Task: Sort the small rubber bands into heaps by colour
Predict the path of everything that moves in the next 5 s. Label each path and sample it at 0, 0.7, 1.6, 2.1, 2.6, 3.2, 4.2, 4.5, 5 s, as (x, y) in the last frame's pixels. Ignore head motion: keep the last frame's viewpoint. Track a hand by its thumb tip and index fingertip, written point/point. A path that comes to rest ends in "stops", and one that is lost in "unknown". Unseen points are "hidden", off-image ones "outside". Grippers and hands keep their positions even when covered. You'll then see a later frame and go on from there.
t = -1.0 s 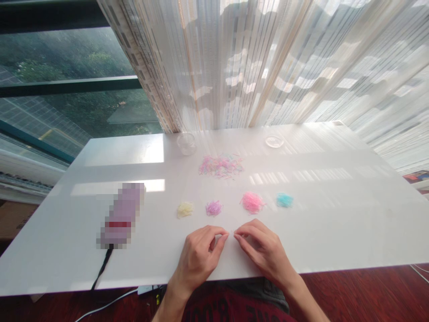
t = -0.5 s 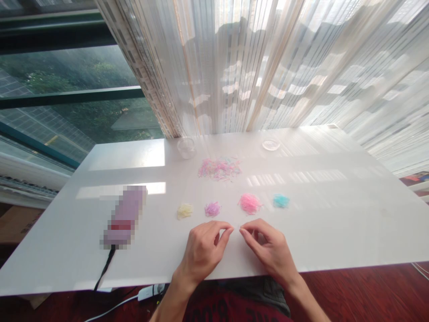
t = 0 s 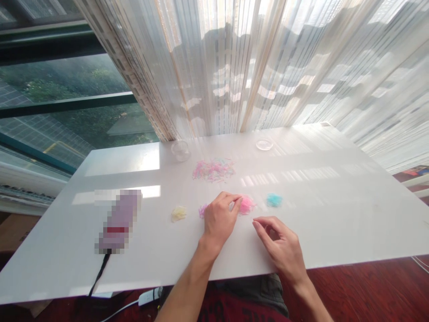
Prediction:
left hand: (238, 201)/(241, 200) (234, 203)/(239, 197) (238, 202)/(240, 200) (237, 201)/(239, 200) (222, 202)/(225, 200) (238, 200)/(241, 199) (197, 210)/(200, 210) (193, 207)/(198, 205) (213, 202)/(216, 198)
right hand: (255, 223)/(253, 226) (253, 222)/(251, 224) (255, 221)/(252, 222) (256, 220)/(252, 221) (253, 221)/(251, 222) (254, 221)/(251, 221) (248, 222)/(244, 222) stops

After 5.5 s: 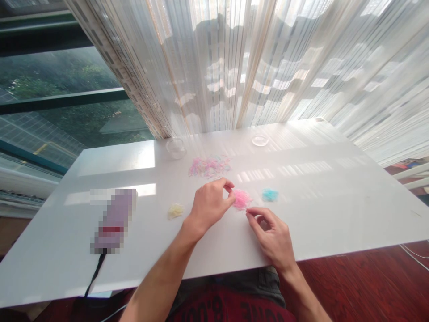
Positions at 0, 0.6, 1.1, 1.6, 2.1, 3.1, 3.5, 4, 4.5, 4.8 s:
small purple rubber band: hidden hidden (220, 222) (215, 226) (199, 213) hidden hidden hidden hidden hidden
left hand: (227, 193)/(231, 189) (234, 220)/(236, 209) (217, 226)/(221, 221) (209, 229)/(212, 227) (195, 217)/(199, 214) (188, 207)/(192, 200) (193, 210)/(197, 197) (197, 212)/(203, 194) (201, 218)/(207, 205) (200, 229)/(206, 223)
right hand: (249, 214)/(246, 214) (244, 215)/(242, 213) (222, 224)/(220, 221) (221, 230)/(215, 226) (217, 223)/(213, 218) (215, 225)/(208, 219) (216, 224)/(209, 218) (220, 221)/(210, 216) (234, 219)/(229, 217) (270, 201)/(275, 186)

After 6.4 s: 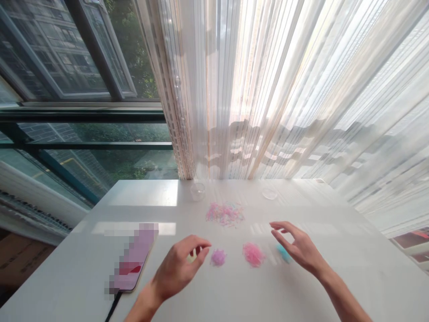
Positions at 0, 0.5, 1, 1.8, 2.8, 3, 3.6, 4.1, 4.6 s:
left hand: (205, 248)/(210, 250) (219, 215)/(219, 207) (217, 209)/(218, 210) (224, 213)/(226, 208) (213, 214)/(215, 212) (213, 216)/(215, 211) (215, 210)/(217, 211) (219, 210)/(218, 205) (220, 208)/(221, 210)
right hand: (272, 231)/(268, 227) (221, 214)/(220, 207) (222, 210)/(220, 205) (226, 211)/(224, 205) unknown

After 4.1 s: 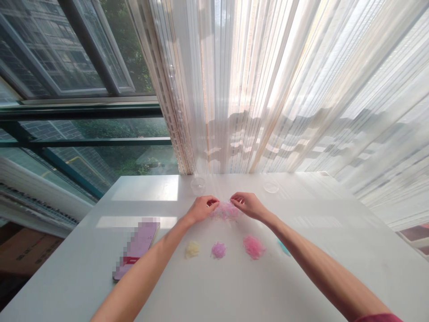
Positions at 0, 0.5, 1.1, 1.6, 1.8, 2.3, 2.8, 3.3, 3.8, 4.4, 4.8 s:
small clump of mixed rubber bands: hidden hidden hidden hidden hidden (239, 252) (232, 287) (228, 287) (229, 286) stops
left hand: (220, 204)/(219, 200) (221, 203)/(222, 204) (226, 211)/(226, 207) (223, 203)/(223, 198) (223, 203)/(223, 199) (232, 257)/(234, 260) (231, 291)/(232, 285) (220, 287)/(223, 284) (221, 284)/(225, 287) (220, 286)/(224, 284) (222, 285)/(225, 277)
right hand: (232, 201)/(229, 204) (223, 210)/(221, 204) (234, 209)/(230, 208) (237, 207)/(234, 209) (237, 208)/(234, 210) (246, 245)/(241, 242) (242, 288)/(234, 276) (238, 289)/(232, 286) (236, 287)/(233, 290) (239, 288)/(233, 282) (238, 289)/(232, 284)

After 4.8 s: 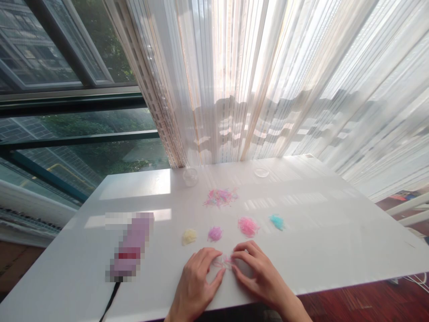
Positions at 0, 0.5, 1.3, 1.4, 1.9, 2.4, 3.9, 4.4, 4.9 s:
left hand: (220, 264)/(223, 256) (218, 263)/(224, 262) (219, 260)/(223, 261) (218, 260)/(222, 261) (218, 259)/(223, 261) (211, 262)/(221, 256) (221, 264)/(224, 264) stops

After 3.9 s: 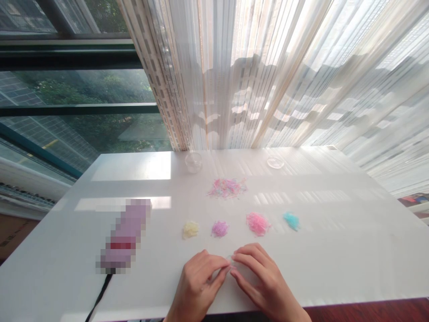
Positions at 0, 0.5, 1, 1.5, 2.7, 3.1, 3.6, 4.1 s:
right hand: (237, 268)/(231, 262) (239, 269)/(233, 265) (238, 269)/(233, 264) (240, 265)/(232, 265) (239, 265)/(234, 267) (240, 266)/(234, 268) (241, 265)/(236, 268) (260, 251)/(256, 254)

